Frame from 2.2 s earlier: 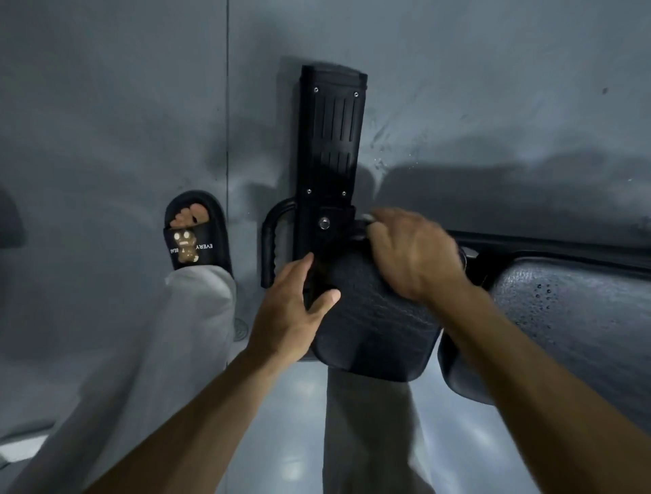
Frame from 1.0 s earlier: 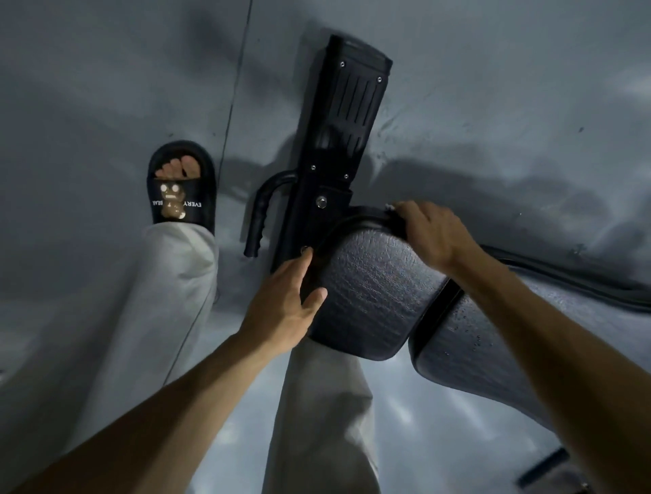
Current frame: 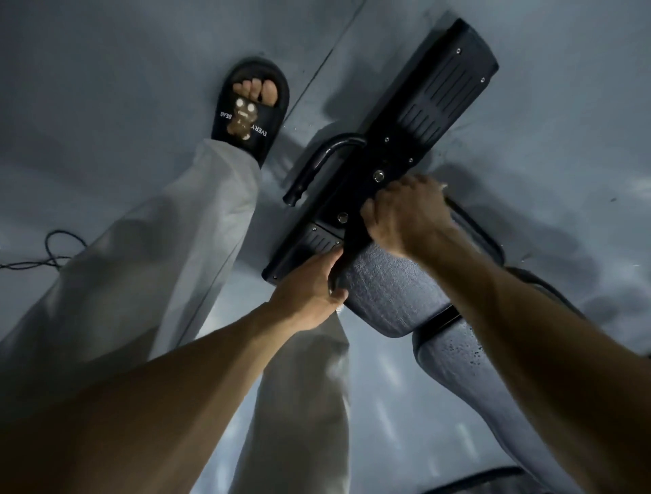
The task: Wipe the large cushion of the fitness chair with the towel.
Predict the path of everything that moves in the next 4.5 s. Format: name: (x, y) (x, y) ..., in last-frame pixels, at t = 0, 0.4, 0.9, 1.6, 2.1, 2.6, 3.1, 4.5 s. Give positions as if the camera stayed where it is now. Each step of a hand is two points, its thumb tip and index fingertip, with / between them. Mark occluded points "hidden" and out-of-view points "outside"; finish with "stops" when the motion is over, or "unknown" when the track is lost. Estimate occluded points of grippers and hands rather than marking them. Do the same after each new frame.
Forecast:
small grey towel: (442, 186) (418, 192) (390, 199) (316, 270) (311, 274) (311, 281) (318, 267) hidden
left hand: (348, 288)/(340, 242) (354, 274)/(340, 243) (351, 292)/(330, 261) (344, 317)/(331, 284) (337, 317)/(327, 287) (299, 310)/(304, 283) (288, 320)/(296, 294) (269, 328)/(285, 308)
right hand: (368, 193)/(394, 220) (384, 190)/(400, 194) (401, 202)/(404, 199) (313, 275)/(332, 263) (311, 281)/(319, 269) (324, 293)/(323, 276) (326, 279)/(334, 257) (333, 287)/(326, 279)

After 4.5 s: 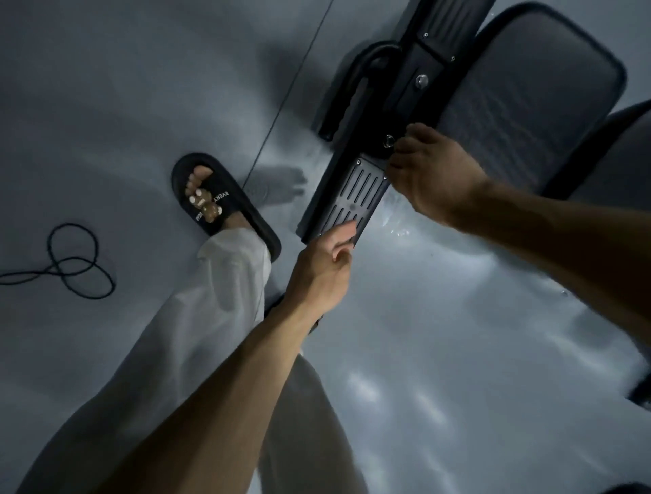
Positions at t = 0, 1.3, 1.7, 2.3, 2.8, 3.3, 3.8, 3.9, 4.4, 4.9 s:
small grey towel: hidden (500, 234) (482, 233) (400, 169) (403, 170) (492, 247) (567, 188) (586, 162) (599, 146) (611, 133)
left hand: (342, 251)/(357, 223) (454, 155)/(497, 150) (444, 152)/(490, 146) (452, 157)/(491, 149) (447, 154)/(491, 151) (466, 178)/(493, 152) (482, 164)/(562, 118) (483, 164)/(564, 119) stops
right hand: (411, 180)/(399, 176) (468, 233)/(503, 238) (465, 222)/(486, 242) (399, 177)/(421, 162) (396, 175)/(417, 161) (463, 249)/(505, 250) (547, 196)/(543, 184) (574, 164)/(567, 157) (578, 143)/(570, 152) (590, 122)/(585, 139)

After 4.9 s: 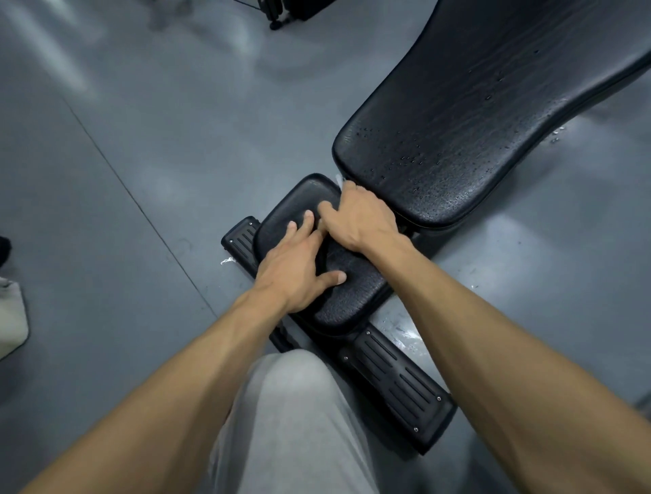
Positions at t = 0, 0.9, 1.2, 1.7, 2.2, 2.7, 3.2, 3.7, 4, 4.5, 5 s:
small grey towel: (341, 182) (369, 239) (344, 209) (334, 130) (332, 173) (378, 212) (429, 232) (495, 258) (487, 259) (510, 225) (462, 215)
left hand: (344, 274)/(326, 213) (361, 217)/(359, 194) (338, 207)/(327, 226) (328, 142)/(343, 146) (324, 159)/(325, 165) (364, 199)/(353, 155) (394, 223)/(370, 173) (482, 257)/(462, 204) (455, 252)/(459, 230) (359, 213)/(362, 204) (359, 212)/(361, 202)
right hand: (326, 201)/(346, 193) (374, 240)/(361, 232) (362, 229)/(372, 227) (379, 225)/(382, 234) (383, 228)/(384, 235) (400, 269)/(394, 257) (481, 289)/(476, 281) (506, 273)/(476, 274) (503, 251)/(506, 257) (518, 203)/(529, 205) (466, 199)/(468, 199)

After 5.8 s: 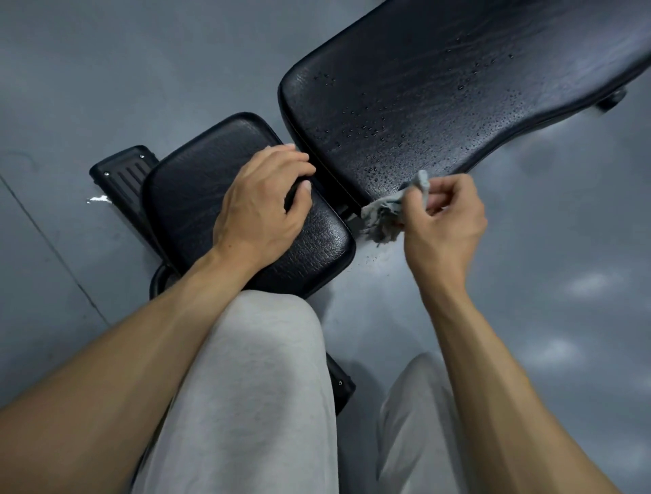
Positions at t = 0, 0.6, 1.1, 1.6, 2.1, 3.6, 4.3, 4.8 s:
small grey towel: (392, 212) (369, 217) (339, 185) (363, 195) (352, 198) (326, 179) (328, 81) (275, 63)
left hand: (303, 178)/(307, 168) (282, 167)/(289, 144) (256, 153)/(256, 128) (256, 152)/(257, 127) (256, 150)/(257, 125) (249, 152)/(251, 126) (250, 151)/(255, 124) (253, 154)/(256, 126)
right hand: (415, 185)/(419, 193) (367, 226)/(367, 210) (352, 186)/(348, 178) (374, 196)/(369, 192) (359, 199)/(355, 195) (326, 178)/(322, 175) (284, 121)/(281, 118) (260, 56)/(269, 64)

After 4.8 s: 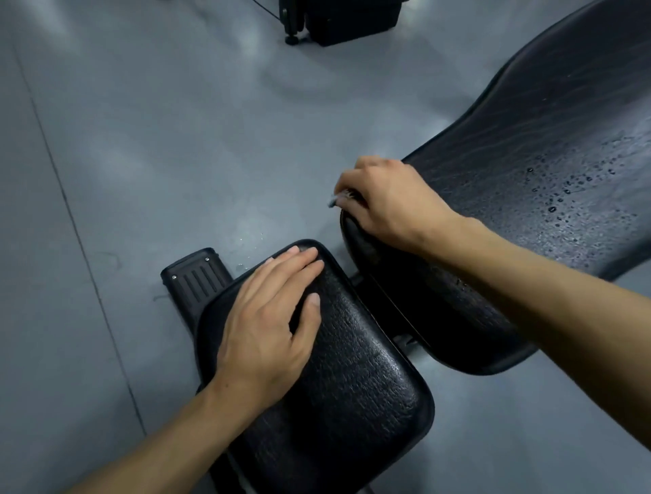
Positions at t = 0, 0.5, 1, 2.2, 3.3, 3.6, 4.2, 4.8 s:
small grey towel: (341, 198) (339, 216) (351, 192) (385, 162) (379, 197) (417, 177) (436, 185) (409, 198)
left hand: (313, 292)/(318, 260) (324, 295)/(324, 253) (341, 256)/(343, 231) stops
right hand: (326, 195)/(334, 196) (348, 215)/(346, 212) (377, 191)/(369, 189) (404, 163)/(399, 162) (396, 208)/(390, 197) (431, 184)/(429, 183) (441, 187)/(445, 184) (415, 188)/(422, 183)

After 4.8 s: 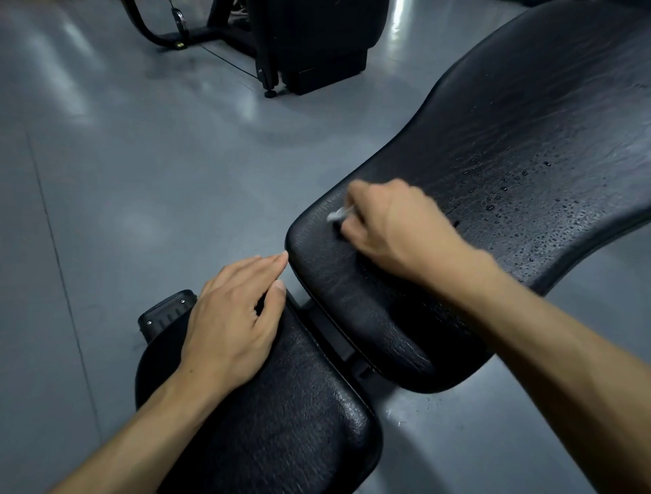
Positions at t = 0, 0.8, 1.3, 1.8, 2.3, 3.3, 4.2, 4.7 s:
small grey towel: (341, 214) (367, 217) (356, 253) (369, 268) (399, 260) (454, 333) (528, 249) (556, 228)
left hand: (277, 280)/(287, 255) (277, 280)/(287, 255) (277, 279)/(286, 254) (278, 279)/(286, 255) (280, 280)/(287, 254) (331, 296)/(332, 258) stops
right hand: (341, 203)/(353, 198) (376, 210)/(381, 206) (370, 243)/(371, 237) (382, 260)/(383, 251) (409, 256)/(418, 249) (462, 355)/(450, 342) (538, 264)/(529, 255) (571, 237)/(559, 229)

